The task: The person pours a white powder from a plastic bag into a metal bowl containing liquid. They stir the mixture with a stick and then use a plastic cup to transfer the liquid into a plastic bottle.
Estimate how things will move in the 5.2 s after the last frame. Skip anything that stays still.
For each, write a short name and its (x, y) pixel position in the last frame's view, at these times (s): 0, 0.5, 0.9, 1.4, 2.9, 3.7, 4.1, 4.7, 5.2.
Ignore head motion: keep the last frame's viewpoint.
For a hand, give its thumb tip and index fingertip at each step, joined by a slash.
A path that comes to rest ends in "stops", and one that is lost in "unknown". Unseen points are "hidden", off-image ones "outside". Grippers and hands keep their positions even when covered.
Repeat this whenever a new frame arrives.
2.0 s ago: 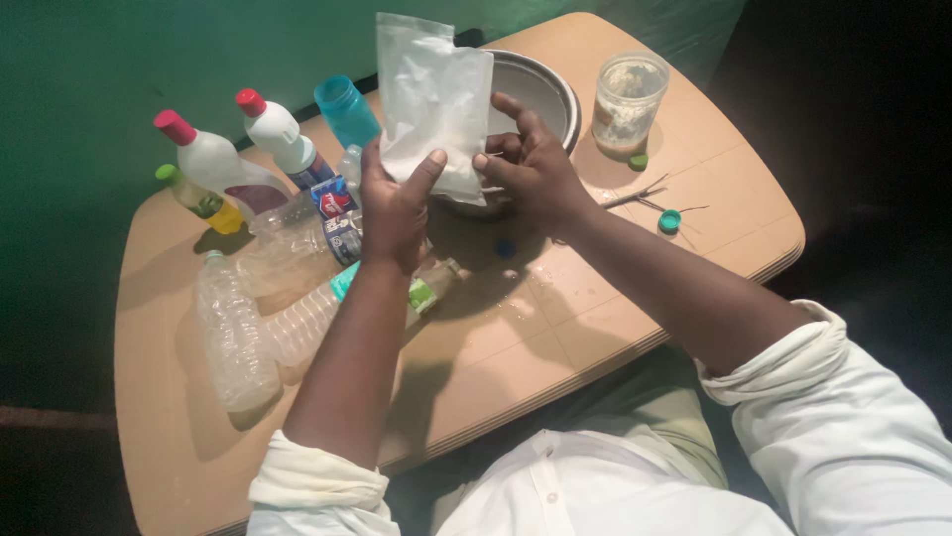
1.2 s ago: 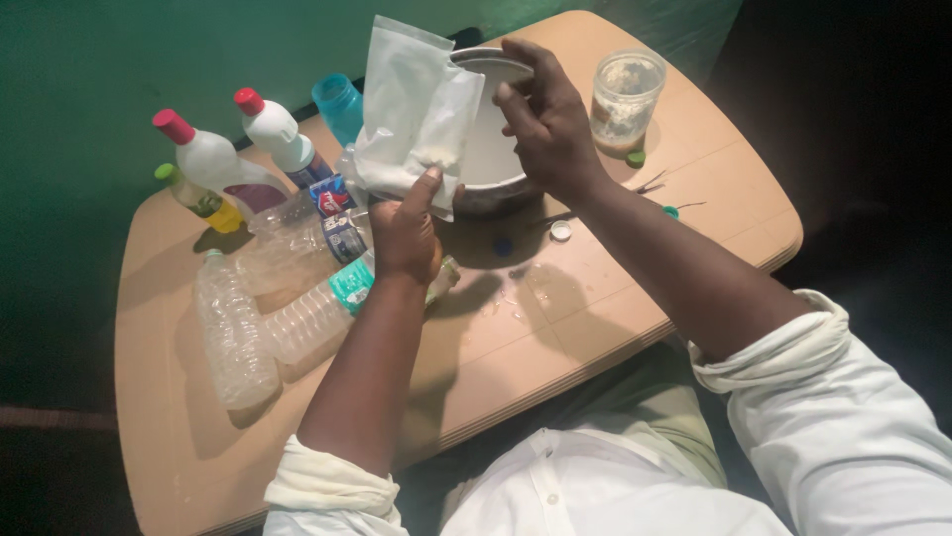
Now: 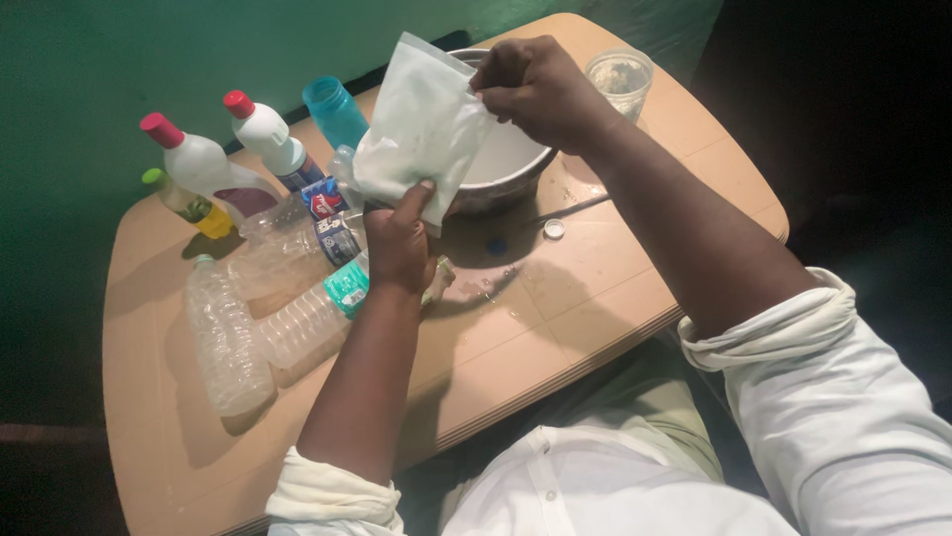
translucent plastic bag of white powder: (421, 131) (418, 135) (424, 136) (424, 129) (432, 133) (431, 122) (401, 106) (388, 93) (388, 95)
left hand: (428, 183)/(419, 159) (422, 185)/(405, 155) (407, 172)/(402, 154) (397, 166)/(406, 147) (381, 197)/(367, 185) (446, 173)/(426, 149) (417, 152)/(386, 129) (406, 139)/(379, 115) (406, 138)/(377, 111)
right hand: (477, 96)/(472, 87) (479, 98)/(478, 93) (471, 116)/(470, 108) (437, 92)/(454, 17) (440, 89)/(448, 90) (455, 86)/(452, 80) (508, 118)/(471, 50) (512, 150)/(443, 108) (504, 130)/(466, 56)

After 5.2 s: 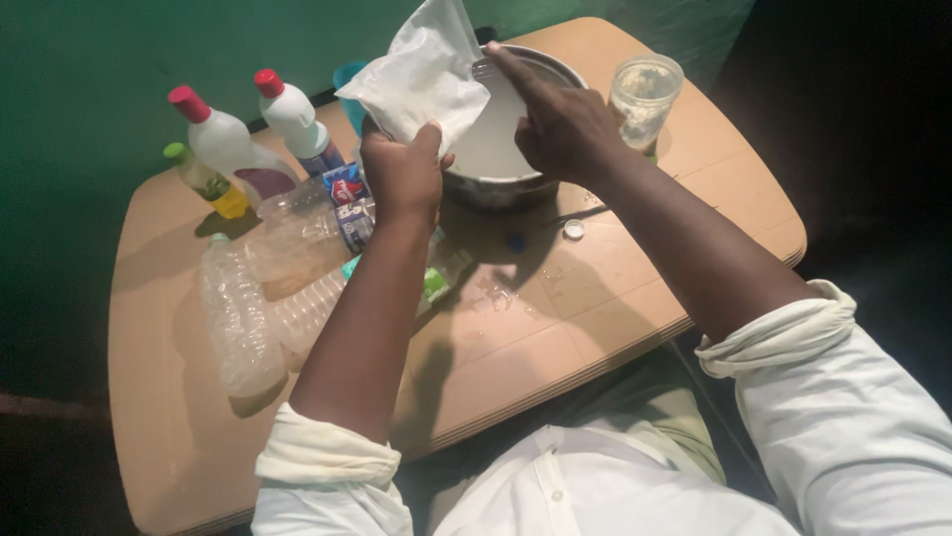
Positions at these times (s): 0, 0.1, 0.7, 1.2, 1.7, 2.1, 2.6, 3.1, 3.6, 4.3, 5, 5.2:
translucent plastic bag of white powder: (419, 80) (425, 75) (434, 68) (437, 68) (433, 70) (432, 66) (435, 67) (439, 68) (444, 68) (460, 78) (441, 76) (424, 77)
left hand: (435, 124)/(406, 96) (440, 122)/(407, 92) (442, 119)/(414, 88) (441, 112)/(419, 90) (438, 111)/(414, 83) (439, 112)/(410, 81) (438, 112)/(423, 97) (440, 108)/(421, 83) (448, 108)/(430, 84) (453, 121)/(427, 77) (439, 116)/(419, 82) (430, 123)/(409, 100)
right hand: (531, 122)/(500, 46) (529, 149)/(468, 107) (526, 135)/(474, 92) (513, 139)/(491, 86) (517, 128)/(500, 64) (510, 130)/(502, 59) (517, 117)/(499, 56) (504, 132)/(490, 81) (509, 142)/(477, 107) unknown

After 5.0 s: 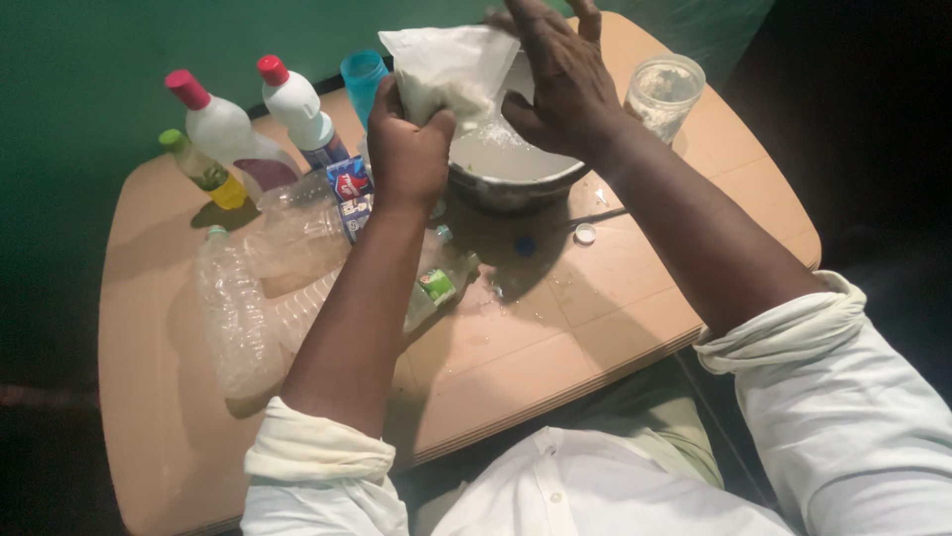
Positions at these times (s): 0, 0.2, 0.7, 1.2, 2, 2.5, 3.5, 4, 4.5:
translucent plastic bag of white powder: (449, 71) (428, 73) (423, 123) (439, 123) (501, 82) (552, 58) (533, 110) (703, 31) (736, 84)
left hand: (445, 112)/(426, 77) (436, 119)/(415, 95) (415, 161)/(421, 142) (415, 154)/(434, 134) (447, 172)/(439, 168) (778, 249)/(756, 167) (504, 126)/(501, 121) (536, 191)/(531, 181) (527, 198)/(530, 192)
right hand: (515, 96)/outside (519, 85)/outside (506, 93)/(501, 89) (506, 90)/(501, 89) (586, 25)/(575, 33) (614, 21)/(611, 28) (555, 63)/(556, 56) outside/(758, 6) (766, 88)/(775, 70)

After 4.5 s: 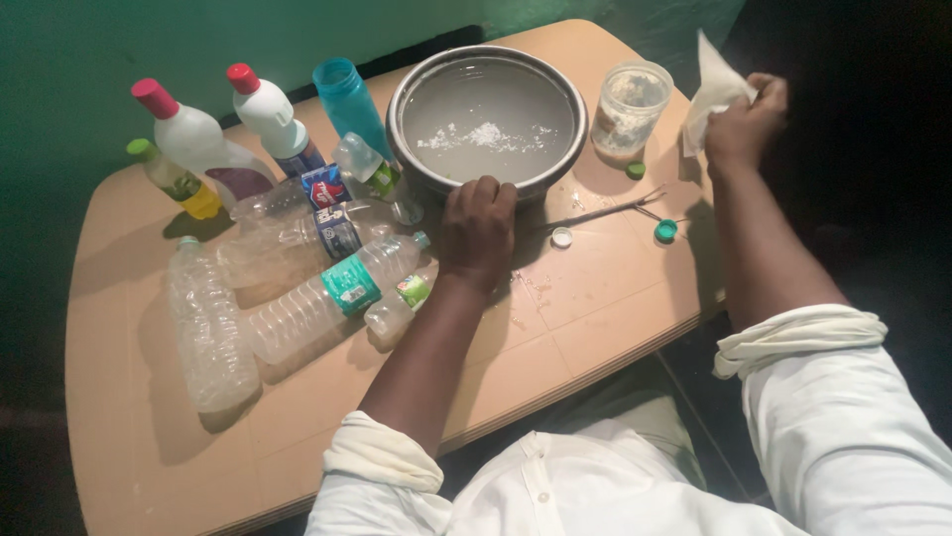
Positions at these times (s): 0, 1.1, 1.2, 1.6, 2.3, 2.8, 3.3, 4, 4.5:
translucent plastic bag of white powder: (714, 95) (672, 106) (677, 106) (676, 107) (670, 131) stops
thin brown stick: (597, 214) (597, 214) (597, 214) (597, 214) (597, 214) (582, 207) (636, 144) (596, 112) (594, 116)
left hand: (506, 206)/(510, 200) (507, 206)/(510, 197) (507, 206)/(510, 197) (506, 207)/(510, 199) (506, 209)/(508, 199) (462, 221)/(450, 186) (432, 179)/(406, 168) (430, 176)/(402, 175) (436, 193)/(408, 187)
right hand: (741, 96)/(749, 78) (665, 125)/(695, 115) (677, 120)/(700, 110) (700, 115)/(698, 102) (627, 166)/(628, 152) (608, 204)/(602, 201) (651, 144)/(645, 133) (578, 117)/(573, 130) (578, 120)/(572, 130)

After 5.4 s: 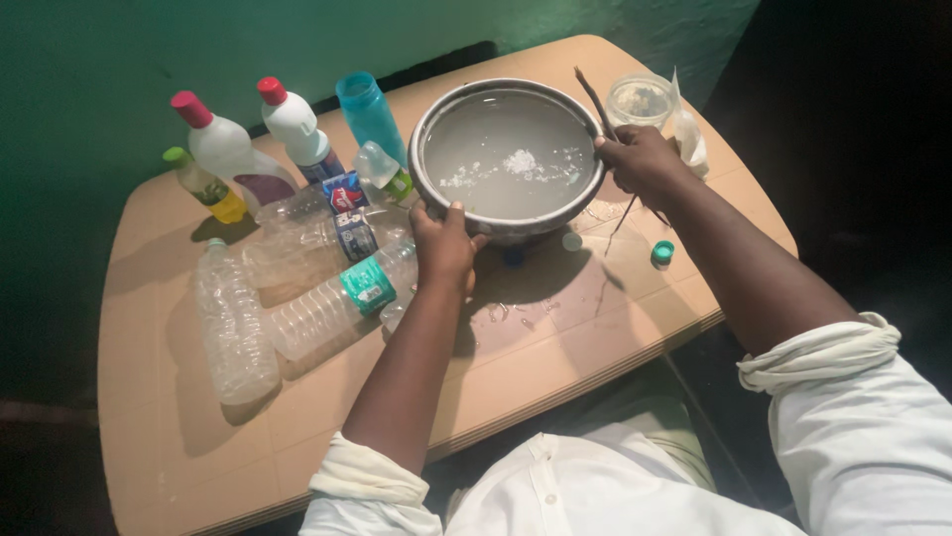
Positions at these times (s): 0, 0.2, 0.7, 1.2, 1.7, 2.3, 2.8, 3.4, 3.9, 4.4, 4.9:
thin brown stick: (610, 131) (608, 132) (599, 99) (554, 147) (566, 183) (471, 165) (493, 195) (535, 115) (469, 190) (492, 156) (533, 140)
left hand: (458, 206)/(429, 196) (458, 207)/(429, 196) (462, 210)/(416, 191) (465, 216)/(416, 195) (448, 205)/(406, 176) stops
right hand: (597, 141)/(594, 154) (596, 142)/(595, 157) (618, 121)/(609, 100) (584, 138)/(575, 137) (595, 164)/(605, 175) (498, 156)/(503, 167) (517, 176)/(499, 189) (557, 110)/(562, 115) (503, 162)/(484, 174) (528, 135)/(519, 147) (566, 120)/(572, 132)

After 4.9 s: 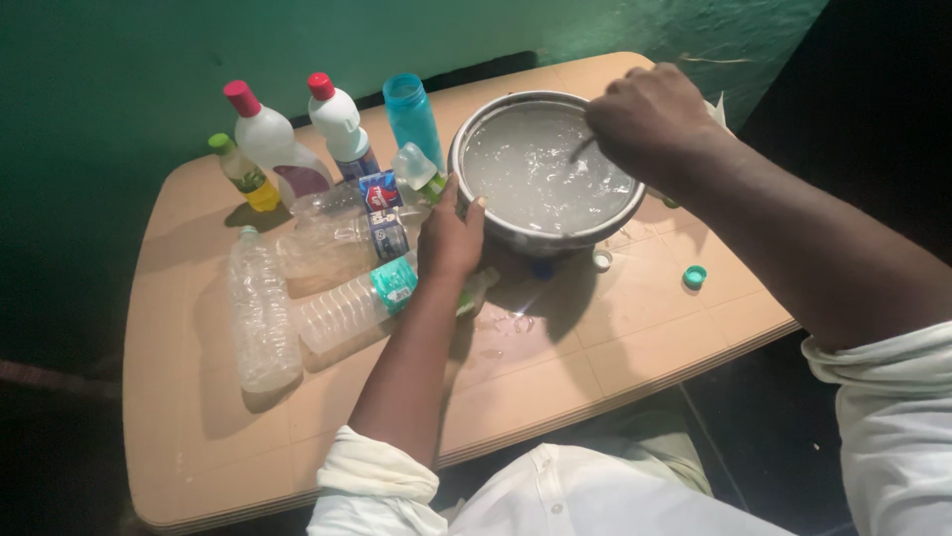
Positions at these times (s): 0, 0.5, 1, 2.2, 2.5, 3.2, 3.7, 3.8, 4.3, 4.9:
thin brown stick: (586, 144) (551, 115) (543, 189) (536, 193) (522, 194) (615, 177) (573, 210) (548, 202) (585, 193) (593, 117)
right hand: (618, 126)/(622, 139) (577, 128)/(577, 132) (583, 168)/(554, 177) (588, 175)/(541, 182) (570, 178)/(532, 183) (643, 169)/(639, 176) (603, 194)/(578, 201) (584, 188)/(557, 195) (613, 184)/(592, 191) (623, 125)/(607, 123)

